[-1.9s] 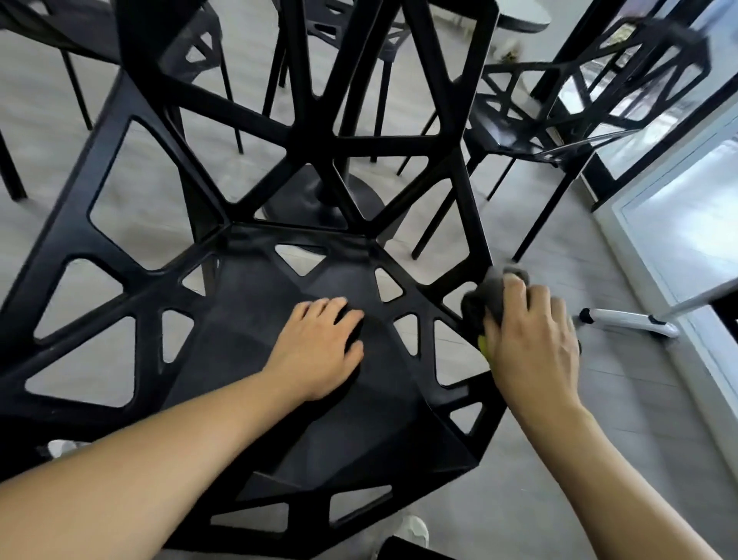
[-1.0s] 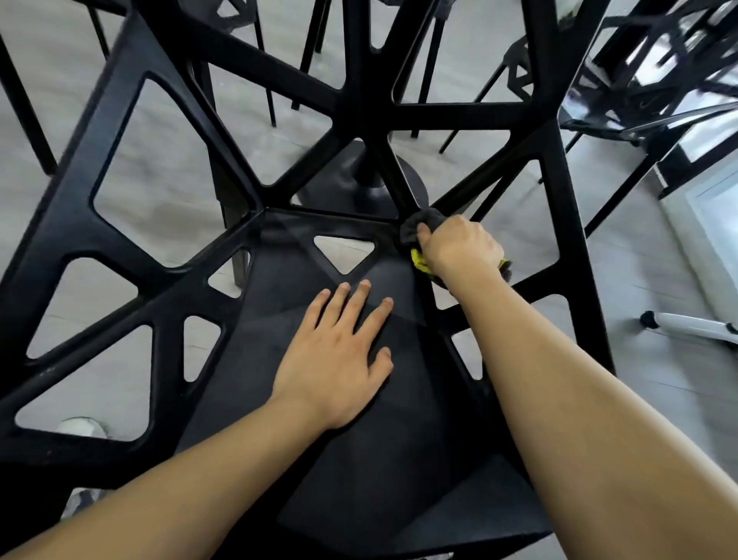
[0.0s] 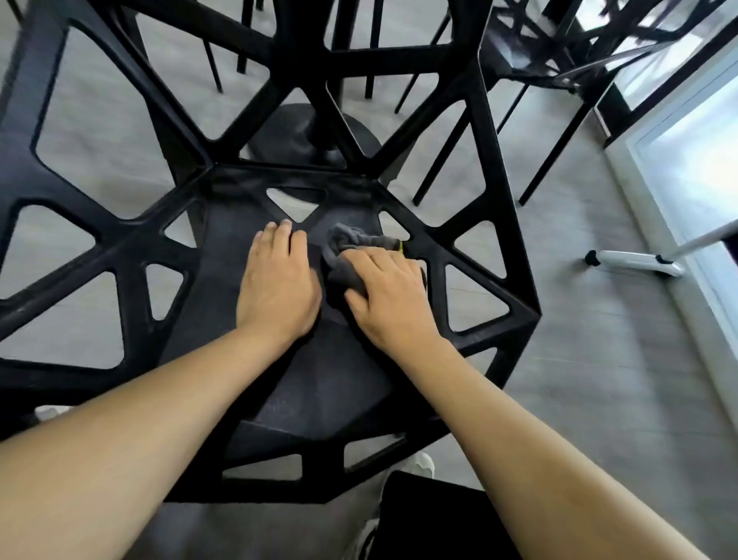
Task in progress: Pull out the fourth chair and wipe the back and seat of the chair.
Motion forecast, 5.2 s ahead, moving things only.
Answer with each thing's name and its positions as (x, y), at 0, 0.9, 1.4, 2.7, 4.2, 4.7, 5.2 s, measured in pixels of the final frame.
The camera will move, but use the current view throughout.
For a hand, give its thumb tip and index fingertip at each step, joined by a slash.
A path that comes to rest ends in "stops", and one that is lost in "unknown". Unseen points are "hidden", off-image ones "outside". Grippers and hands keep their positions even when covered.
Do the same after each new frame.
gray and yellow cleaning cloth: (352, 252) (433, 316) (236, 404) (354, 193) (240, 165) (330, 291) (116, 455)
left hand: (300, 271)/(295, 241) (297, 314)/(294, 284) (177, 349)/(212, 313) (146, 309)/(150, 256) (132, 299)/(136, 269) (115, 305)/(127, 265) (101, 339)/(110, 311)
right hand: (348, 296)/(347, 262) (448, 365)/(431, 318) (229, 470)/(234, 408) (343, 220)/(361, 192) (220, 187)/(242, 156) (328, 321)/(334, 278) (86, 542)/(92, 461)

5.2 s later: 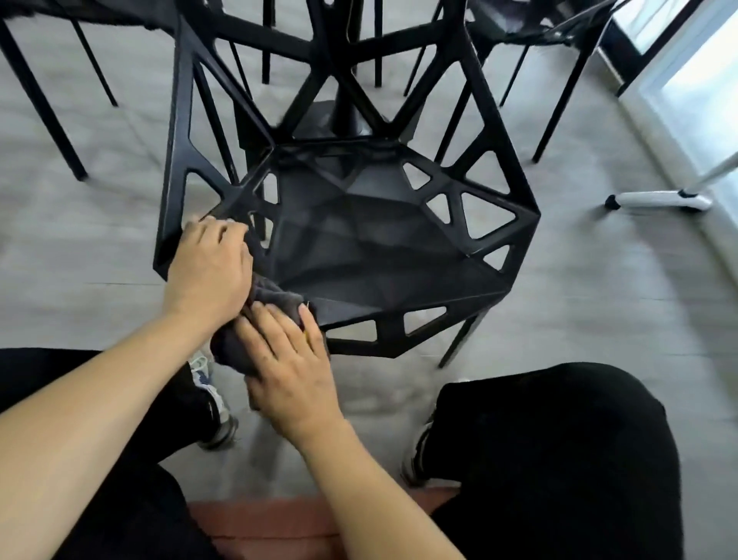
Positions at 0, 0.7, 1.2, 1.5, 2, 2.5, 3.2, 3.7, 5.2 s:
gray and yellow cleaning cloth: (259, 314) (475, 261) (517, 169) (465, 49) (467, 53) (454, 13) outside outside (332, 119)
left hand: (241, 246)/(238, 235) (381, 245)/(376, 224) (389, 248)/(386, 223) (384, 268)/(382, 246) (384, 273)/(383, 251) outside outside outside outside
right hand: (251, 363)/(247, 316) (457, 276)/(486, 249) (517, 175)/(542, 172) (467, 48)/(486, 52) (468, 60)/(485, 60) (458, 7)/(466, 22) outside outside (337, 146)/(337, 115)

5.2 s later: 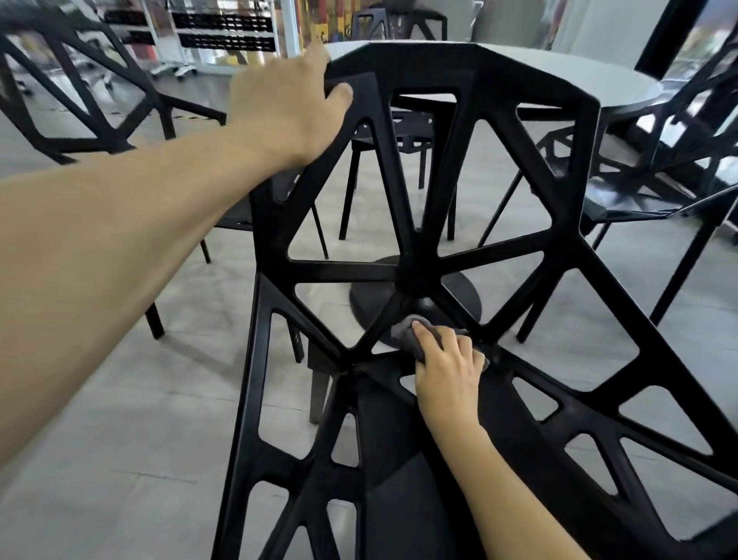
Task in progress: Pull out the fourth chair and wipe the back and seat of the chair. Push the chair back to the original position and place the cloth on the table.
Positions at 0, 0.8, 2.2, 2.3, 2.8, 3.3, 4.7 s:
black geometric lattice chair: (398, 367) (398, 367) (476, 334) (460, 318) (408, 315) (443, 339) (258, 424)
gray and yellow cleaning cloth: (415, 335) (408, 244) outside outside outside (274, 81) outside
left hand: (344, 73)/(315, 63) (333, 62)/(309, 66) outside outside outside (367, 32)/(428, 40) (99, 128)/(171, 116)
right hand: (420, 367)/(422, 332) (407, 257)/(418, 250) outside outside outside (261, 78)/(300, 88) outside

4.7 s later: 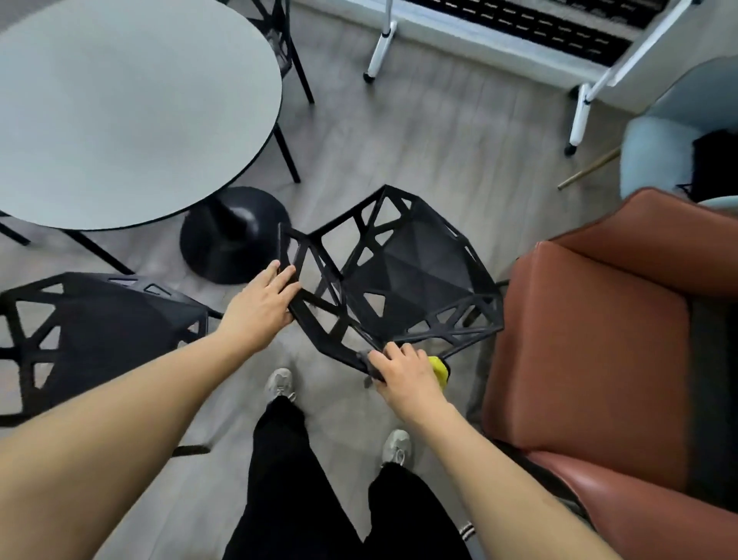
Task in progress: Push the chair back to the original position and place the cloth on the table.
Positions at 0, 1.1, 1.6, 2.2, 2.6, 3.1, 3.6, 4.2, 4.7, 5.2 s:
black geometric lattice chair: (390, 289) (379, 286) (371, 268) (379, 246) (385, 235) (387, 226) stops
gray and yellow cleaning cloth: (432, 369) (551, 324) (543, 224) (537, 139) (505, 133) (500, 104) (443, 158) (319, 305) (185, 224) (65, 179)
left hand: (285, 320)/(285, 288) (383, 375)/(353, 354) (447, 323)/(393, 329) (501, 254)/(458, 274) (511, 226)/(481, 244) (480, 191)/(469, 192) (407, 153)/(413, 179) (264, 272)/(270, 245) (96, 156)/(80, 124) (18, 216)/(15, 237)
right hand: (380, 394)/(378, 371) (521, 344)/(502, 328) (528, 255)/(508, 247) (523, 173)/(507, 168) (523, 135)/(501, 129) (499, 109)/(484, 89) (453, 179)/(432, 140) (324, 270)/(266, 214) (140, 174)/(111, 169) (18, 103)/(36, 107)

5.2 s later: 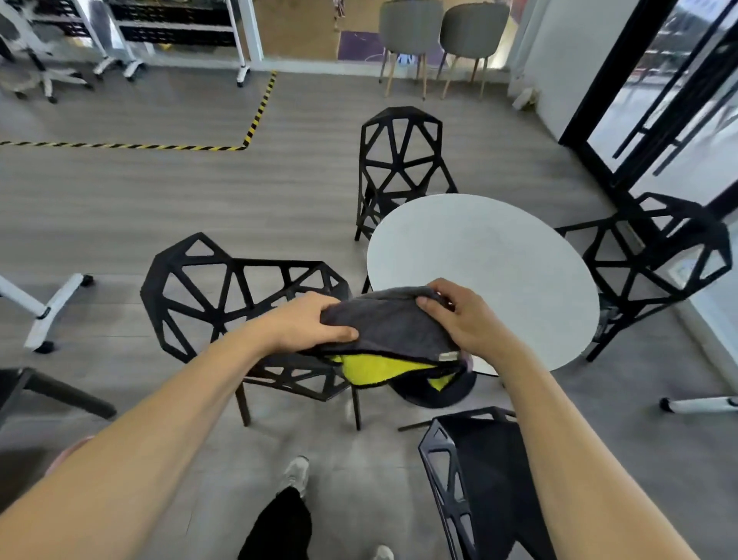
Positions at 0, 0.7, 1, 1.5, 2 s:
gray and yellow cleaning cloth: (392, 337) (356, 269) (372, 266) (383, 276) (437, 258)
left hand: (360, 334)/(349, 332) (311, 243)/(310, 231) (335, 233)/(327, 243) (390, 263)/(393, 266) (422, 247)/(434, 244)
right hand: (420, 299)/(423, 306) (408, 311)/(421, 309) (411, 276)/(423, 283) (440, 276)/(430, 263) (455, 270)/(460, 263)

